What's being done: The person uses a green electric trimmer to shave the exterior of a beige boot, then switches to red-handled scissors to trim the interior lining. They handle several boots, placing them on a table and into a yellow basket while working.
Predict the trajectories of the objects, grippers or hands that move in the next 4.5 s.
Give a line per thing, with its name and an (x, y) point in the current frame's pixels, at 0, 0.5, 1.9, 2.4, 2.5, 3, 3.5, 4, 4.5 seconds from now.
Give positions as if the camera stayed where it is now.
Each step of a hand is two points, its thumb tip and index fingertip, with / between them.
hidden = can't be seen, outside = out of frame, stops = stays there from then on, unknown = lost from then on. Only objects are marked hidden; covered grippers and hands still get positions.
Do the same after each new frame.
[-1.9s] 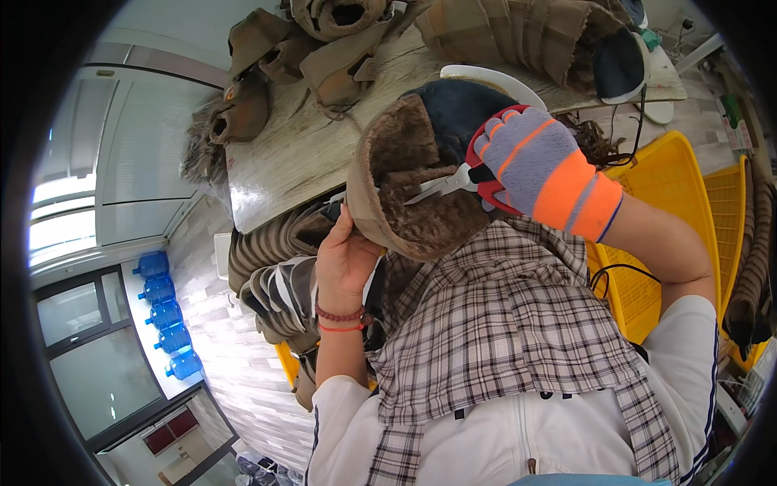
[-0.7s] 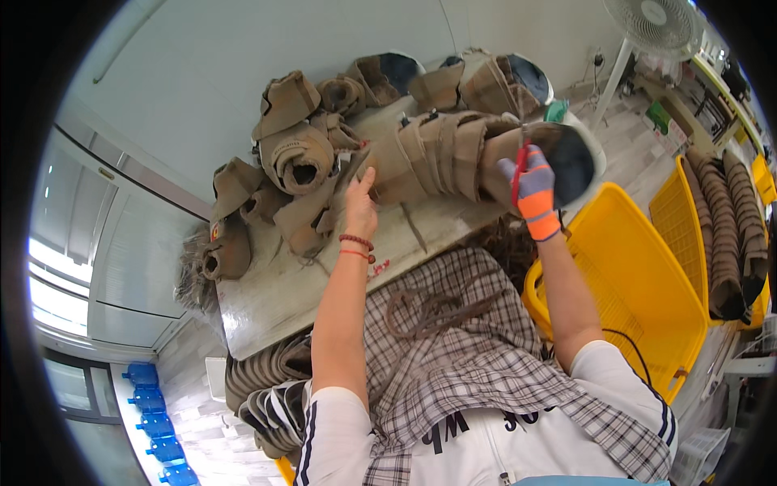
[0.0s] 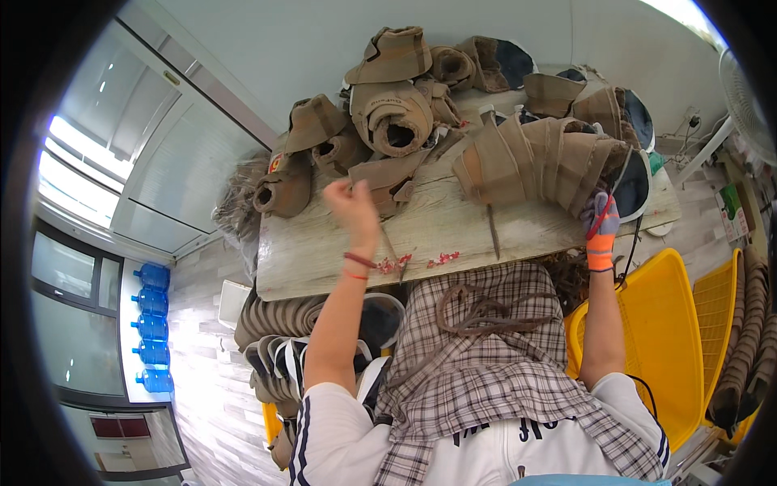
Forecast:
red-handled scissors: (605, 207) (612, 245) (459, 324) (460, 325) (463, 324) (458, 321) (466, 337) (459, 350) (471, 355)
beige fur-lined boot upper: (388, 182) (390, 192) (423, 317) (427, 315) (425, 314) (423, 331) (436, 340) stops
nested stack of beige boot uppers: (540, 164) (538, 182) stops
left hand: (359, 183)/(344, 181) (380, 221)/(378, 214) (342, 309)/(353, 290) (346, 307)/(356, 290) (346, 310)/(356, 293) (350, 310)/(367, 292) (366, 327)/(389, 323) (379, 359)/(393, 349) (381, 366)/(395, 355)
right hand: (604, 195)/(599, 191) (601, 242)/(593, 239) (474, 334)/(484, 317) (480, 335)/(485, 319) (478, 332)/(482, 315) (463, 327)/(479, 313) (476, 348)/(486, 335) (465, 360)/(477, 350) (482, 362)/(488, 347)

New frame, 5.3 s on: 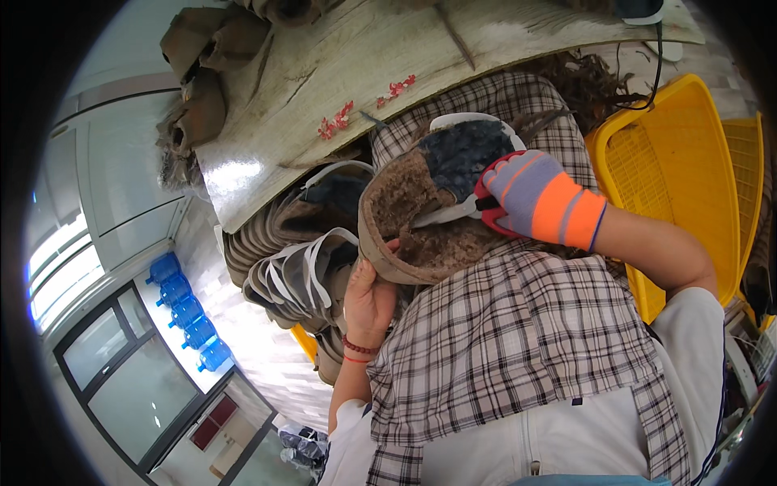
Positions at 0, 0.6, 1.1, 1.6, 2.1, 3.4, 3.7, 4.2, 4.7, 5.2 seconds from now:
red-handled scissors: (476, 207) (501, 139) (652, 2) outside (641, 31) (444, 166) (444, 166) (472, 164) (471, 172) (469, 130)
beige fur-lined boot upper: (431, 200) (506, 135) (671, 31) outside outside stops
beige fur-lined boot upper: (195, 114) (195, 114) (195, 114) (195, 114) (194, 111) (411, 150) (413, 151) (413, 151) (417, 150) (423, 167)
left hand: (363, 261)/(381, 239) (412, 164)/(425, 133) outside outside (198, 118)/(190, 126) (316, 215)/(334, 187) (321, 216)/(343, 183) (316, 213)/(339, 183) (320, 210)/(342, 180) (322, 209)/(341, 195)
right hand: (490, 217)/(495, 191) (455, 189)/(459, 123) outside outside (636, 14)/(617, 5) (466, 173)/(466, 144) (465, 172)/(468, 144) (498, 173)/(500, 143) (494, 182)/(499, 156) (497, 130)/(497, 98)

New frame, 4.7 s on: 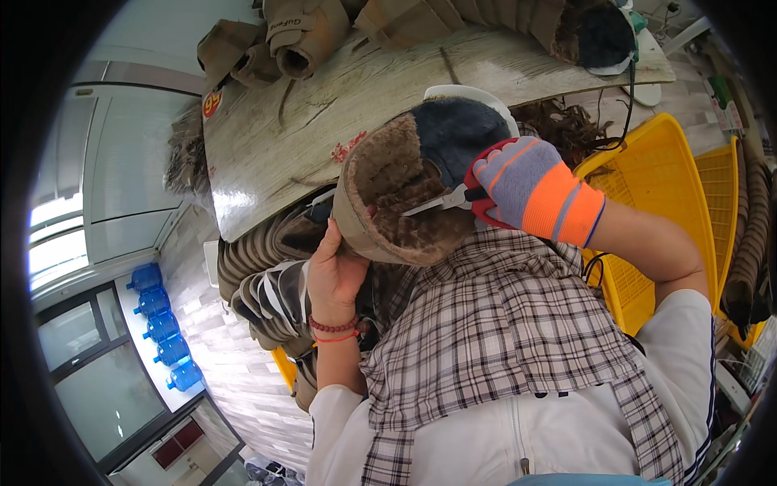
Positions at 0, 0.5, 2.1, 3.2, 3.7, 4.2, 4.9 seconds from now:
red-handled scissors: (464, 197) (464, 161) (523, 125) (604, 4) (553, 26) (572, 44) (563, 39)
beige fur-lined boot upper: (415, 182) (421, 197) (457, 159) (598, 1) (565, 22) (578, 31) (601, 32)
nested stack of beige boot uppers: (480, 12) (480, 12) (480, 12) (474, 16) (448, 32) (467, 20) (472, 12)
left hand: (329, 221)/(349, 199) (330, 222)/(349, 211) (352, 177)/(376, 157) (354, 21)/(376, 14) (342, 72)/(352, 65) (364, 20)/outside (495, 4)/outside
right hand: (482, 206)/(488, 184) (487, 163)/(488, 136) (505, 157)/(516, 129) (582, 13)/(569, 1) (545, 31)/(532, 20) (557, 39)/(546, 46) (549, 36)/(542, 47)

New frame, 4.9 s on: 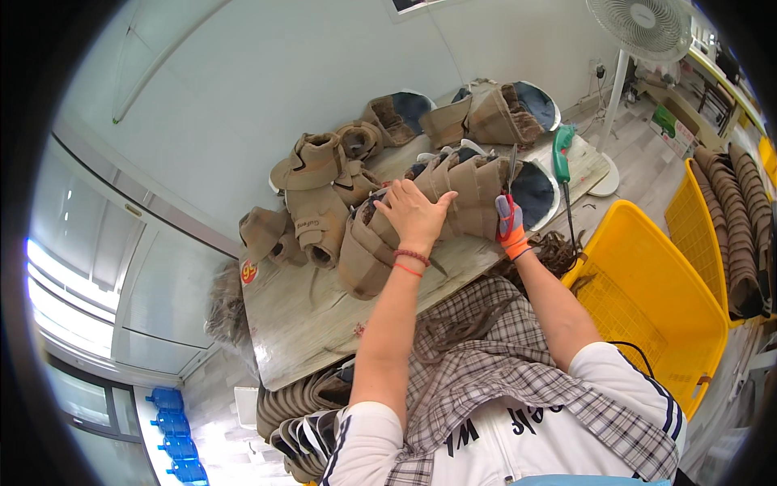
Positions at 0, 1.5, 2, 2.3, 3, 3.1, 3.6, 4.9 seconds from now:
red-handled scissors: (510, 194) (524, 197) (529, 195) (551, 202) (408, 340) (407, 338) (414, 337) (424, 385)
beige fur-lined boot upper: (520, 194) (495, 200) (501, 204) (497, 220) stops
beige boot upper with lettering: (316, 224) (322, 214) (277, 314) (349, 354) (394, 366) (396, 365) (398, 367) (394, 386)
nested stack of beige boot uppers: (437, 204) (418, 217) stops
left hand: (450, 194)/(411, 185) (321, 243)/(323, 216) (259, 338)/(246, 322) (303, 371)/(309, 353) (353, 369)/(358, 354) (352, 369)/(359, 355) (346, 370)/(358, 357) (345, 392)/(348, 372)
right hand: (498, 198)/(497, 208) (515, 191)/(508, 196) (514, 181)/(508, 187) (541, 199)/(536, 195) (423, 341)/(421, 323) (423, 339)/(420, 321) (431, 338)/(430, 320) (442, 390)/(443, 369)

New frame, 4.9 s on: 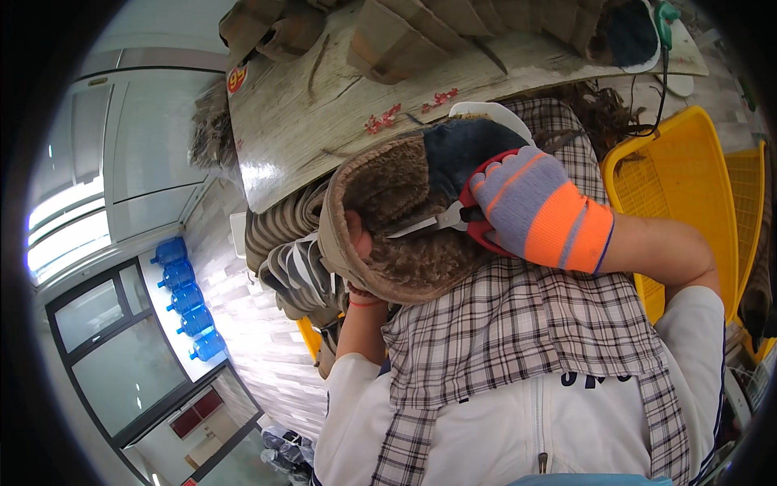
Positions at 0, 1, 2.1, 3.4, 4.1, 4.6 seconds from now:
red-handled scissors: (459, 216) (503, 167) (608, 1) (505, 115) (478, 163) (482, 163)
beige boot upper with lettering: (415, 213) (418, 201) (617, 21) (632, 29) stops
beige fur-lined boot upper: (246, 24) (246, 24) (246, 24) (404, 157) (422, 160) (428, 160)
nested stack of beige boot uppers: (480, 17) (480, 17) outside stops
left hand: (342, 216)/(349, 187) (370, 201)/(379, 171) outside (312, 218)/(324, 177) (338, 216)/(347, 175) (345, 213)/(353, 171)
right hand: (483, 229)/(490, 199) (524, 178)/(523, 149) (592, 4)/outside (537, 132)/(530, 99) (501, 169)/(508, 137) (508, 166)/(512, 138)

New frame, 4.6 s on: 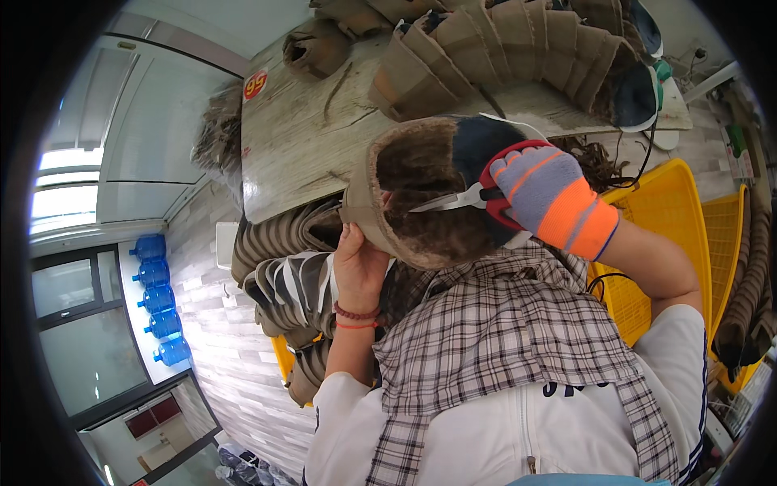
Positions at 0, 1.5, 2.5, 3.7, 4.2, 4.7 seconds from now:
red-handled scissors: (478, 196) (467, 152) (603, 134) (607, 73) (606, 71) (599, 71)
beige fur-lined boot upper: (430, 191) (440, 192) (556, 138) (610, 91) stops
nested stack of beige boot uppers: (504, 46) (504, 46) (504, 46) (515, 38) (531, 34) (540, 34)
left hand: (352, 226)/(362, 191) (356, 217)/(371, 192) (509, 148)/(511, 117) (425, 41)/(442, 6) (520, 18)/(476, 6) (537, 22)/(586, 27)
right hand: (499, 200)/(506, 177) (491, 147)/(492, 130) (561, 152)/(574, 122) (587, 63)/(589, 59) (583, 62)/(585, 60) (579, 60)/(583, 61)

